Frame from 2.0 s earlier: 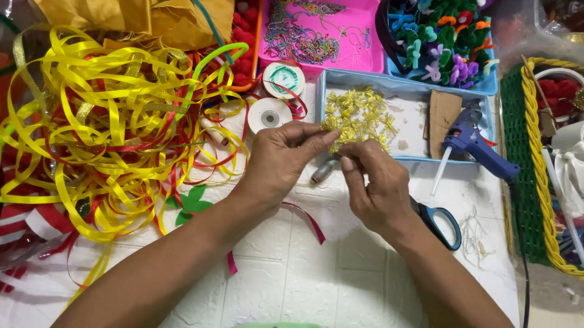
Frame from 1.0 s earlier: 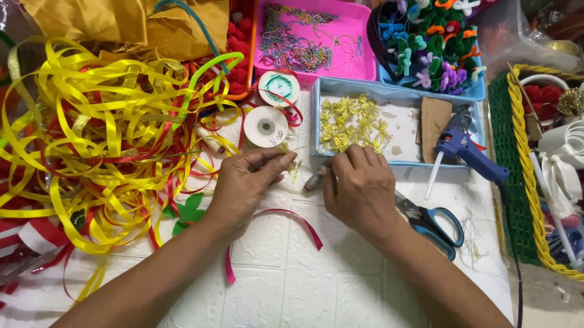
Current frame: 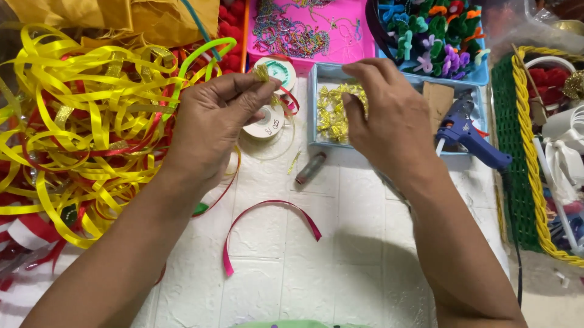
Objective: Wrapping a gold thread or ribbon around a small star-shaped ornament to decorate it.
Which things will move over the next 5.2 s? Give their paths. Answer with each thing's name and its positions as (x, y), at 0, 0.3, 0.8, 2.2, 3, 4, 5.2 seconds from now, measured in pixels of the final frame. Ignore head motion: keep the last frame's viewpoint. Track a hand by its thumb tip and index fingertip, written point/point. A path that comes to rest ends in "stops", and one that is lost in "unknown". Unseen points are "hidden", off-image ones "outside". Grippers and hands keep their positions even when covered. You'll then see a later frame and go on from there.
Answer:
small gold ribbon bow ornament: (263, 76) (279, 81) (303, 109) (289, 131) (323, 150) (346, 130) (358, 169)
small grey thread spool: (310, 169) (310, 169) (366, 150) (487, 168) (353, 172) hidden hidden
left hand: (271, 89)/(271, 81) (289, 96)/(289, 90) (310, 121)/(309, 121) (285, 139)/(280, 150) (325, 160)/(321, 165) (347, 135)/(338, 147) (350, 179)/(355, 178)
right hand: (347, 93)/(347, 69) (345, 169)/(332, 160) (347, 153)/(346, 143) (499, 174)/(480, 142) (355, 174)/(337, 156) (358, 141)/(356, 104) (363, 146)/(357, 130)

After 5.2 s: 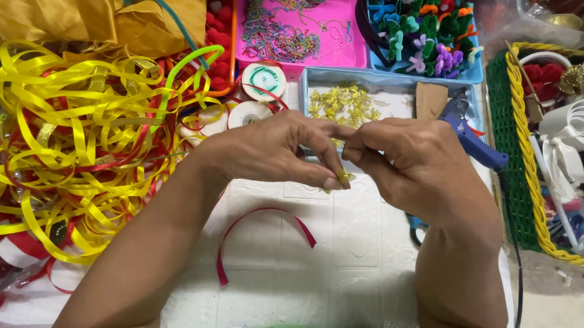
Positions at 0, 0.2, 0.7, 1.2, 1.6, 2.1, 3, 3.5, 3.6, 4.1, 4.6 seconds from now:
small gold ribbon bow ornament: (344, 177) (347, 184) (325, 153) (314, 156) (300, 137) (307, 126) (339, 137) (313, 122) (316, 124) (320, 135) (317, 126)
small grey thread spool: hidden hidden (334, 221) (334, 221) (295, 188) (300, 154) stops
left hand: (336, 188)/(342, 186) (339, 194)/(343, 194) (326, 158)/(332, 159) (314, 162)/(316, 167) (304, 143)/(308, 145) (303, 137)/(302, 146) (333, 148)/(331, 151) (316, 130)/(322, 126) (319, 134)/(315, 138) (316, 144)/(310, 157) (313, 138)/(315, 143)
right hand: (349, 153)/(342, 137) (365, 142)/(363, 151) (392, 136)/(382, 139) (353, 168)/(354, 161) (316, 198)/(300, 176) (311, 135)/(292, 107) (359, 131)/(355, 138) (368, 127)/(373, 137) (366, 137)/(371, 145) (328, 152)/(304, 105) (327, 141)/(336, 151)

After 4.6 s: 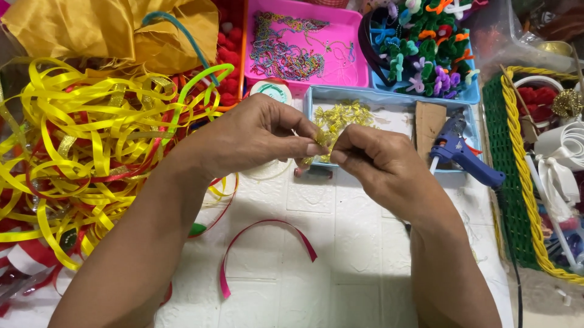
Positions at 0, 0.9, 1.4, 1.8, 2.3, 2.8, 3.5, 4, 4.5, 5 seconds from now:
small gold ribbon bow ornament: (324, 141) (322, 135) (304, 129) (275, 113) (282, 115) (303, 129) (338, 168) (335, 163) (331, 167) (336, 184)
left hand: (320, 153)/(322, 157) (320, 146)/(320, 152) (294, 135)/(296, 141) (273, 120)/(271, 127) (275, 122)/(273, 130) (299, 138)/(299, 141) (332, 178)/(339, 179) (328, 168)/(336, 169) (327, 173)/(332, 172) (336, 195)/(337, 194)
right hand: (333, 155)/(342, 165) (336, 142)/(329, 145) (320, 147)/(328, 168) (331, 148)/(339, 166) (351, 157)/(364, 178) (373, 175)/(376, 196) (378, 166)/(367, 185) (345, 184)/(325, 148) (381, 152)/(372, 161) (355, 165)/(349, 169)

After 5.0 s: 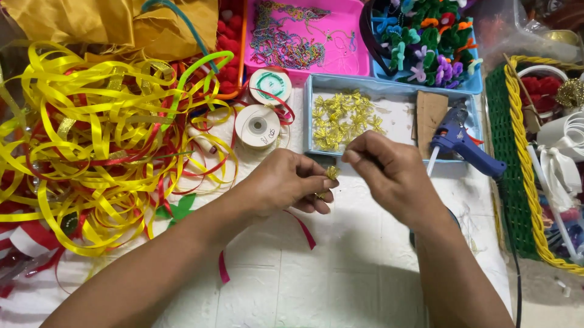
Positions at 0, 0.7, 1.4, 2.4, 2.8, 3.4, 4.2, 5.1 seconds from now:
small gold ribbon bow ornament: (330, 174) (326, 165) (327, 164) (332, 165) (333, 168) (329, 165) (324, 160) (317, 179)
left hand: (331, 185)/(332, 185) (322, 175)/(326, 171) (324, 169)/(328, 163) (325, 168)/(331, 165) (326, 175)/(333, 169) (332, 198)/(336, 202) (317, 166)/(323, 162) (322, 165)/(331, 170)
right hand: (349, 154)/(343, 158) (332, 176)/(333, 180) (332, 175)/(338, 186) (334, 171)/(341, 184) (342, 180)/(338, 175) (319, 184)/(324, 186) (336, 171)/(312, 154) (329, 160)/(322, 160)

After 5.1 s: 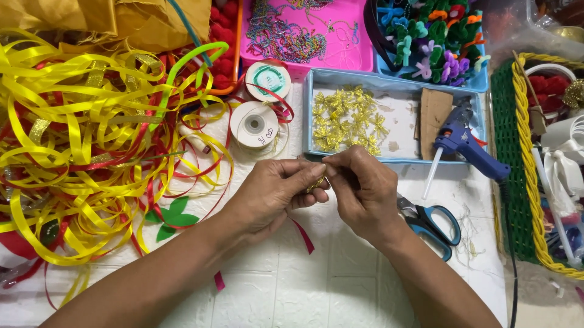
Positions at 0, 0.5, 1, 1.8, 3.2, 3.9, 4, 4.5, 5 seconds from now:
small gold ribbon bow ornament: (318, 181) (316, 146) (312, 125) (314, 84) (326, 95) (328, 104) (322, 98) (358, 166) (359, 176)
blue and black scissors: (420, 216) (420, 216) (418, 217) (409, 233) (407, 232) (419, 239) stops
left hand: (324, 167)/(332, 172) (306, 151)/(314, 155) (300, 131)/(305, 138) (301, 93)/(306, 100) (311, 102)/(322, 103) (314, 110)/(325, 118) (309, 106)/(326, 111) (348, 167)/(353, 168) (342, 181)/(335, 207)
right hand: (332, 163)/(324, 163) (325, 183)/(320, 154) (434, 250)/(437, 219) (428, 259)/(438, 235) (418, 259)/(433, 237) (349, 185)/(358, 204) (359, 201)/(368, 223) (402, 168)/(380, 161) (350, 172)/(351, 173)

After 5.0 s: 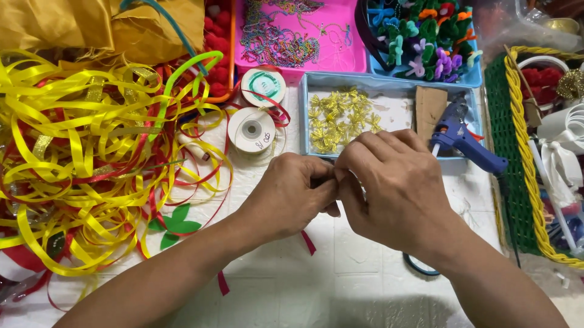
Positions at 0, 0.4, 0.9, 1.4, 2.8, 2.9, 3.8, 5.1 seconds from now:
small gold ribbon bow ornament: (357, 175) (358, 182) (356, 174) (351, 204) (341, 168) (341, 167) (344, 166) (340, 162)
left hand: (340, 181)/(335, 207) (351, 184)/(350, 196) (347, 172)/(356, 175) (338, 203)/(351, 197) (329, 167)/(325, 166) (329, 168)/(325, 166) (335, 171)/(327, 168) (331, 165)/(324, 161)
right hand: (347, 172)/(348, 173) (342, 147)/(339, 161) (359, 202)/(352, 220) (348, 177)/(363, 198) (342, 185)/(341, 180) (342, 186)/(340, 178) (357, 197)/(348, 174) (357, 191)/(357, 168)

